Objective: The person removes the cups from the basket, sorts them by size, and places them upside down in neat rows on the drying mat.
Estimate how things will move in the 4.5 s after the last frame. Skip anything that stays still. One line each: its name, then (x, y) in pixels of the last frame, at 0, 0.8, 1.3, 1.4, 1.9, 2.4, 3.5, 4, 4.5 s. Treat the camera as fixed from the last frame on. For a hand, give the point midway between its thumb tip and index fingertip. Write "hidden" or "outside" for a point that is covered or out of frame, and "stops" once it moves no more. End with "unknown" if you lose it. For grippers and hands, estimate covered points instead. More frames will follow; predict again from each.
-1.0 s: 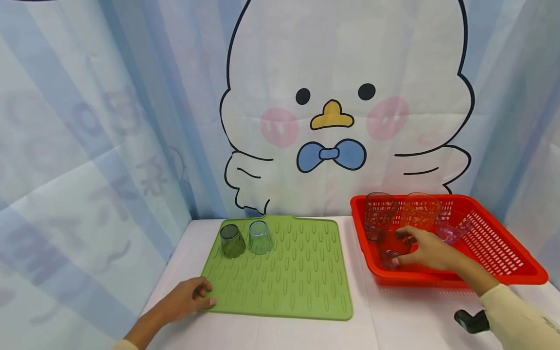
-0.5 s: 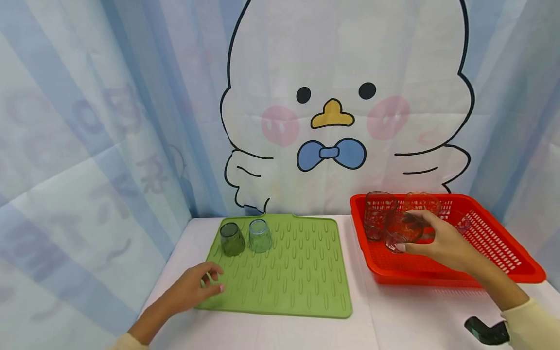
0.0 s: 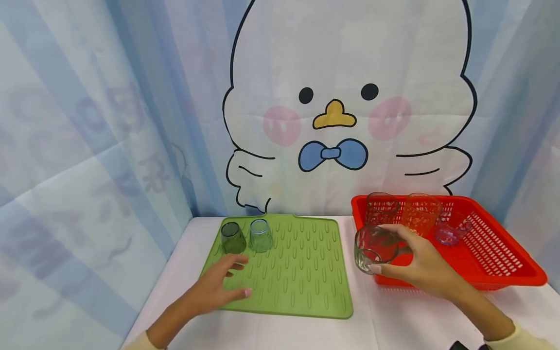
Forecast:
small smoky gray glass: (375, 249) (321, 282) (308, 292) (308, 293) (305, 296) (304, 290) (301, 291) (304, 290) (306, 289)
left hand: (253, 271) (296, 284) (302, 291) (303, 291) (305, 295) (303, 288) (303, 286) (299, 285) (295, 285)
right hand: (375, 246) (320, 281) (308, 291) (307, 293) (307, 298) (305, 298) (304, 300) (311, 293) (315, 288)

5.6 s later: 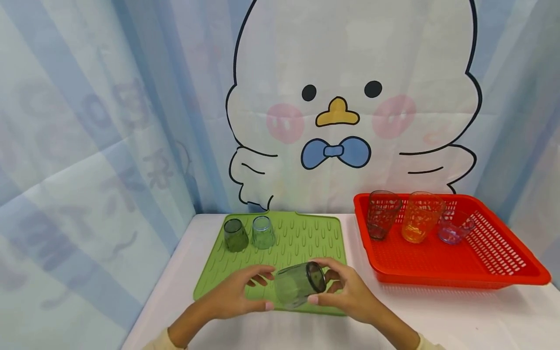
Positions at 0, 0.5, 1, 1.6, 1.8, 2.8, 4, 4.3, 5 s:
small smoky gray glass: (299, 284) (304, 276) (303, 266) (299, 254) (296, 251) (291, 234) stops
left hand: (277, 283) (251, 285) (233, 282) (228, 285) stops
right hand: (311, 277) (312, 268) (309, 257) (301, 246) (298, 242) (291, 226) (294, 229) (300, 244) (361, 256)

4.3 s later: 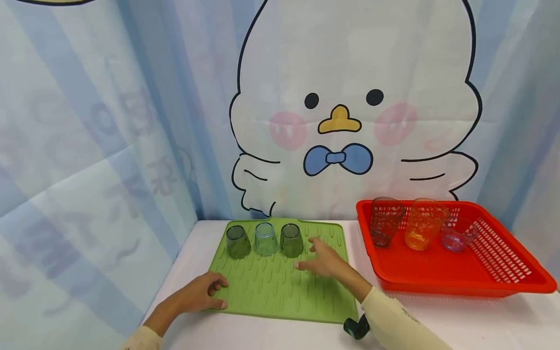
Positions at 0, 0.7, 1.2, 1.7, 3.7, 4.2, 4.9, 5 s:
small pale blue glass: (459, 235) (459, 235) (459, 235) (459, 235) (457, 237) (463, 239) (472, 235) (470, 234)
right hand: (303, 251) (365, 263) (442, 207) (459, 218) (461, 232) (465, 233) (474, 231) (471, 230)

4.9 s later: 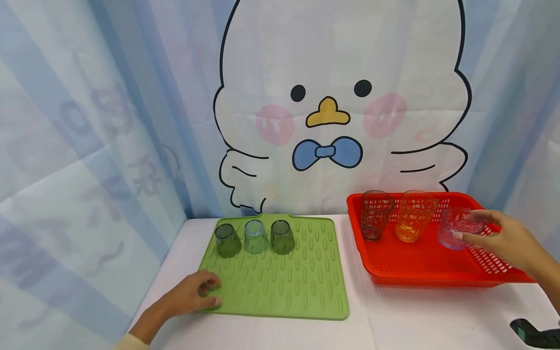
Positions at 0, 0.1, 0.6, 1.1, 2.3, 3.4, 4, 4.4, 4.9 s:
small pale blue glass: (460, 228) (458, 227) (424, 239) (380, 259) (320, 301) (311, 292) stops
left hand: (224, 290) (227, 289) (246, 284) (272, 282) (318, 300) (310, 290) (308, 288) (303, 287) (300, 286)
right hand: (464, 223) (460, 223) (428, 235) (382, 257) (324, 299) (314, 300) (313, 299) (320, 294) (324, 290)

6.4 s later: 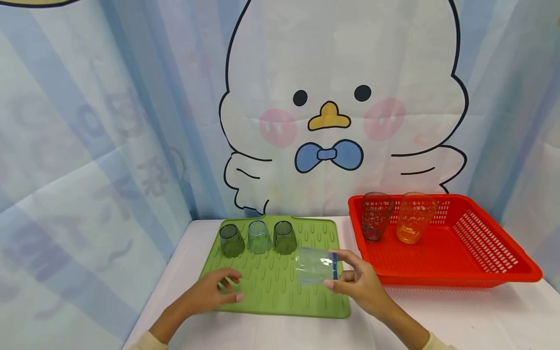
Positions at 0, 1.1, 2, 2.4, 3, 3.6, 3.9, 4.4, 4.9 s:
small pale blue glass: (317, 266) (308, 252) (314, 244) (317, 241) stops
left hand: (245, 284) (230, 289) stops
right hand: (327, 267) (310, 244) (315, 237) (316, 232) (316, 228) (317, 227) (321, 229) (319, 257) (353, 243)

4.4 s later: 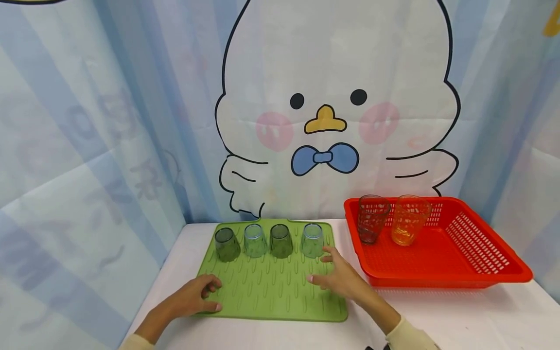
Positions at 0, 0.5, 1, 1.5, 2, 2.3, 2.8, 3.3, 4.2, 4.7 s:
tall amber glass: (409, 220) (409, 220) (409, 220) (409, 221) (409, 220) (409, 221) (412, 226) (422, 229) (390, 225) (351, 252)
left hand: (225, 295) (224, 295) (225, 295) (225, 295) (225, 295) (226, 295) (225, 295) (225, 295) (242, 282) (269, 272)
right hand: (316, 260) (351, 245) (401, 201) (422, 202) (418, 211) (419, 210) (419, 213) (424, 214) (399, 212) (354, 242)

